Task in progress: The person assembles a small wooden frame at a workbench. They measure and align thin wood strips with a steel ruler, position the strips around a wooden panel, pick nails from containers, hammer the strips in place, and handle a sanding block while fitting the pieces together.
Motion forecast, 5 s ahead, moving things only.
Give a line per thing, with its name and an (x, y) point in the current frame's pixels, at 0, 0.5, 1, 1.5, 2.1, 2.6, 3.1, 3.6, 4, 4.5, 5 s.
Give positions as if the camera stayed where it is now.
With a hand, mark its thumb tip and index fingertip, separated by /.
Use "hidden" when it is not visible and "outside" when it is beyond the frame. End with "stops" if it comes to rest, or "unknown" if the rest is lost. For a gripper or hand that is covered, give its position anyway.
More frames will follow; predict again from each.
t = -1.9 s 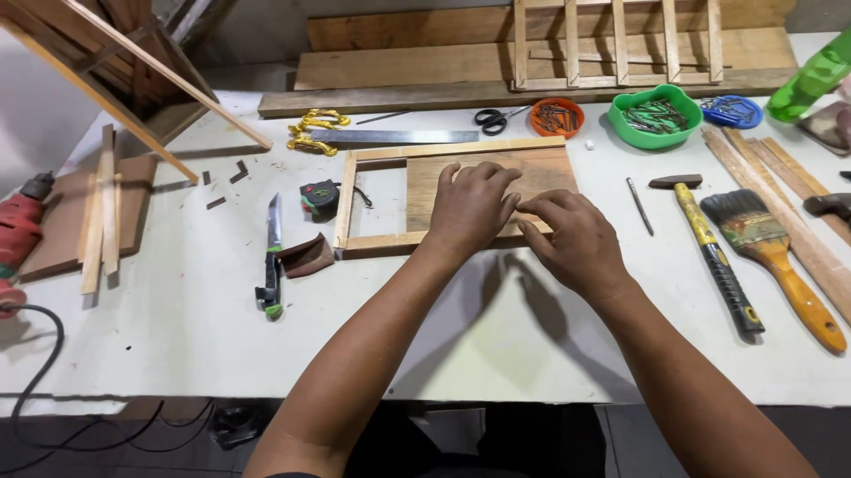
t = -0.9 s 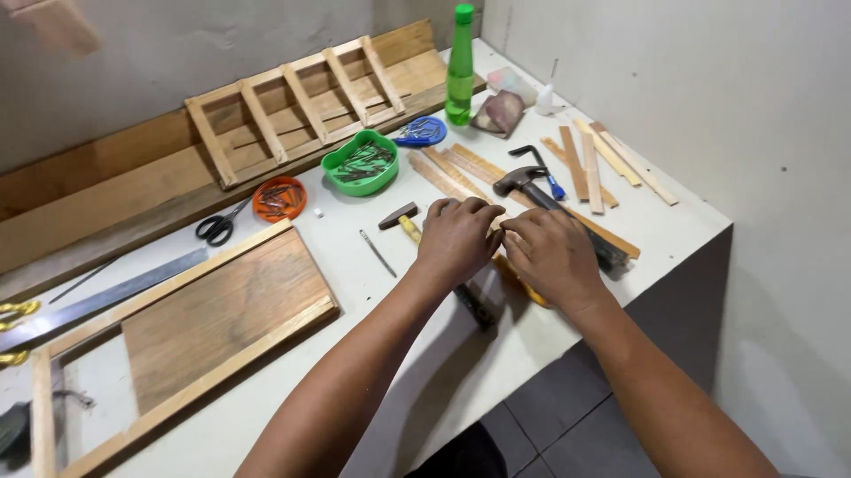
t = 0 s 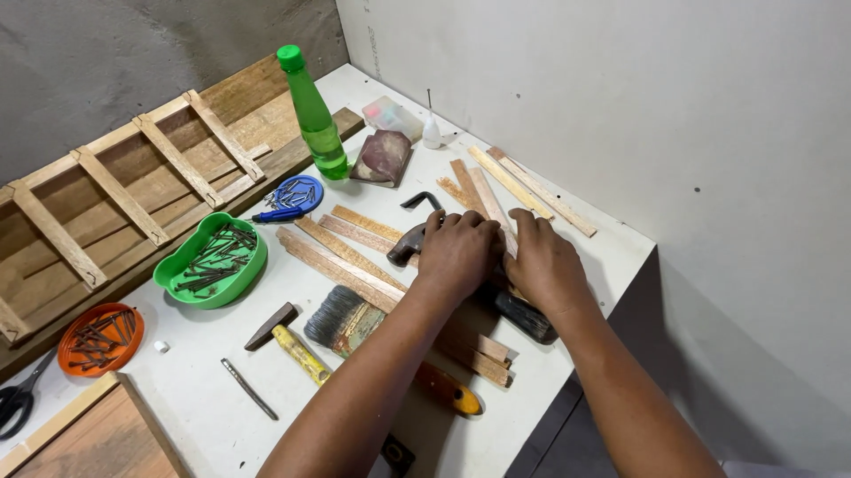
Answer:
short thin wood strip: (492, 204) (459, 222) (337, 282) (220, 390) outside outside outside outside outside stops
left hand: (495, 243)/(493, 229) (468, 257)/(451, 235) (346, 324)/(340, 294) (235, 415)/(230, 387) outside outside outside outside outside outside outside
right hand: (508, 259)/(515, 219) (476, 283)/(485, 237) (360, 368)/(356, 316) (247, 429)/(244, 392) outside outside outside outside outside outside outside

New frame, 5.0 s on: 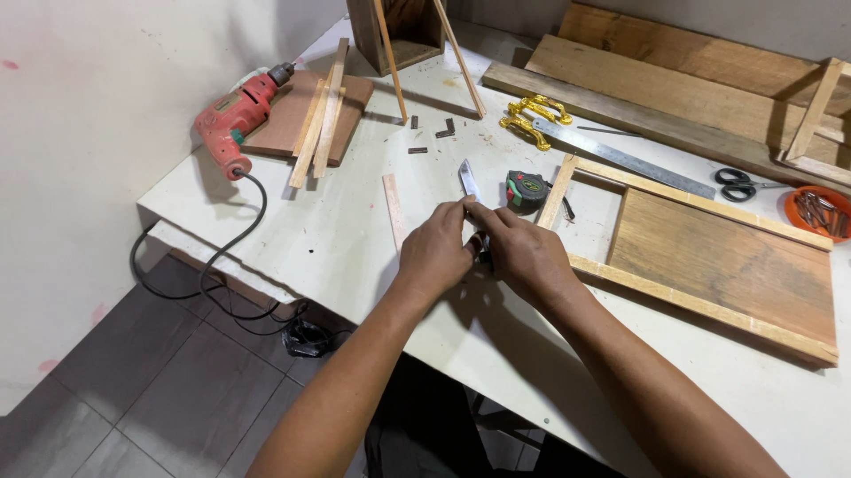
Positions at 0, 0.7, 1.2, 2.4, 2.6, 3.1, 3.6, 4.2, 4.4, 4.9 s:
short thin wood strip: (395, 218) (395, 218) (400, 208) (400, 225) (398, 203) (419, 261) (402, 240) (419, 267) (419, 262) (404, 230)
folded brown sandpaper: (480, 247) (415, 255) (412, 234) (418, 253) (411, 221) (408, 194) (422, 274) (408, 197) (407, 191) (420, 259)
knife with green and black handle: (472, 202) (496, 216) stops
left hand: (469, 244)/(466, 200) (409, 268)/(408, 242) (406, 246)/(400, 223) (421, 289)/(405, 244) (413, 252)/(399, 213) (406, 216)/(395, 183) (425, 318)/(410, 268) (407, 221)/(395, 189) (407, 212)/(395, 182) (420, 293)/(406, 251)
right hand: (485, 245)/(472, 200) (432, 272)/(417, 255) (425, 243)/(410, 226) (436, 267)/(418, 252) (422, 236)/(405, 223) (417, 201)/(401, 193) (441, 292)/(421, 277) (414, 210)/(400, 199) (415, 201)/(402, 195) (430, 275)/(412, 263)

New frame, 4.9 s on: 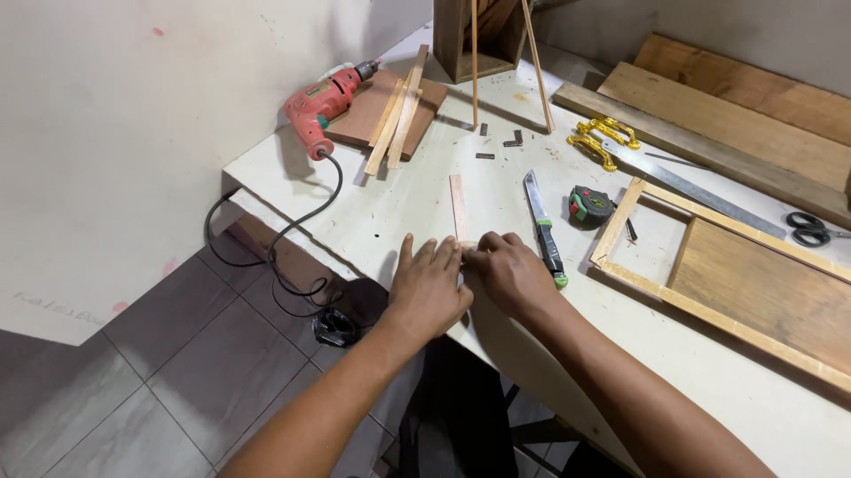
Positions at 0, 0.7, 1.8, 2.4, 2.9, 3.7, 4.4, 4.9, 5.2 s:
short thin wood strip: (460, 220) (465, 258) (457, 222) (466, 256) (459, 205) (469, 261) (462, 201) (462, 219) (459, 187)
folded brown sandpaper: (468, 252) (461, 199) (467, 261) (460, 182) (467, 231) (463, 198) (470, 224) (474, 256) (465, 200)
left hand: (462, 286)/(452, 244) (458, 223)/(447, 188) (469, 302)/(452, 251) (459, 205)/(447, 173) (465, 265)/(453, 222) (464, 223)/(451, 186) (470, 259)/(456, 217) (475, 299)/(459, 249) (466, 230)/(451, 191)
right hand: (476, 269)/(459, 256) (467, 213)/(454, 203) (482, 277)/(464, 262) (465, 192)/(456, 184) (475, 249)/(463, 233) (470, 205)/(459, 198) (476, 240)/(462, 227) (492, 275)/(470, 258) (474, 214)/(459, 200)

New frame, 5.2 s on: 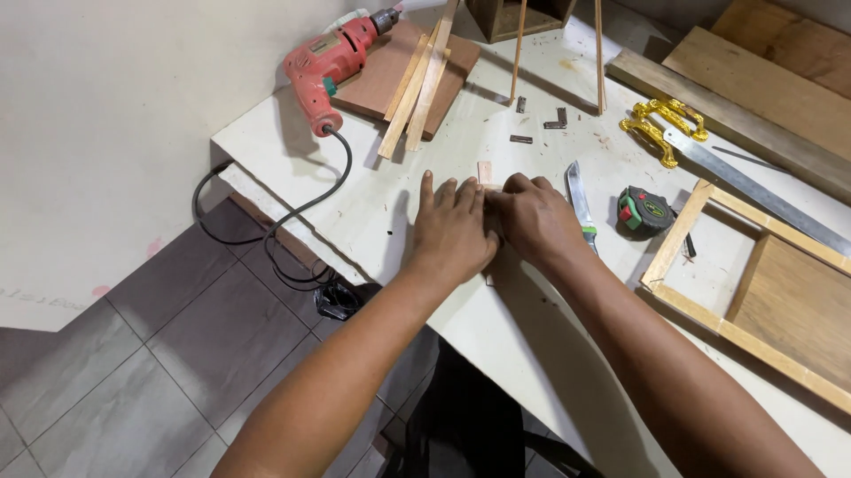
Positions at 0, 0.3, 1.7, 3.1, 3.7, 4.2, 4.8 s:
short thin wood strip: (485, 179) (490, 261) (492, 266) (482, 201) (480, 200) (469, 192) (486, 203)
folded brown sandpaper: (492, 198) (489, 175) (490, 176) (531, 271) (517, 254) (534, 255) (496, 239)
left hand: (490, 234)/(475, 183) (486, 201)/(473, 158) (486, 200)/(474, 161) (503, 254)/(477, 241) (476, 230)/(464, 202) (488, 240)/(473, 225) (487, 258)/(484, 233)
right hand: (502, 216)/(484, 196) (499, 185)/(479, 175) (495, 188)/(478, 176) (545, 292)/(544, 260) (519, 262)/(510, 232) (545, 277)/(533, 216) (522, 253)/(511, 230)

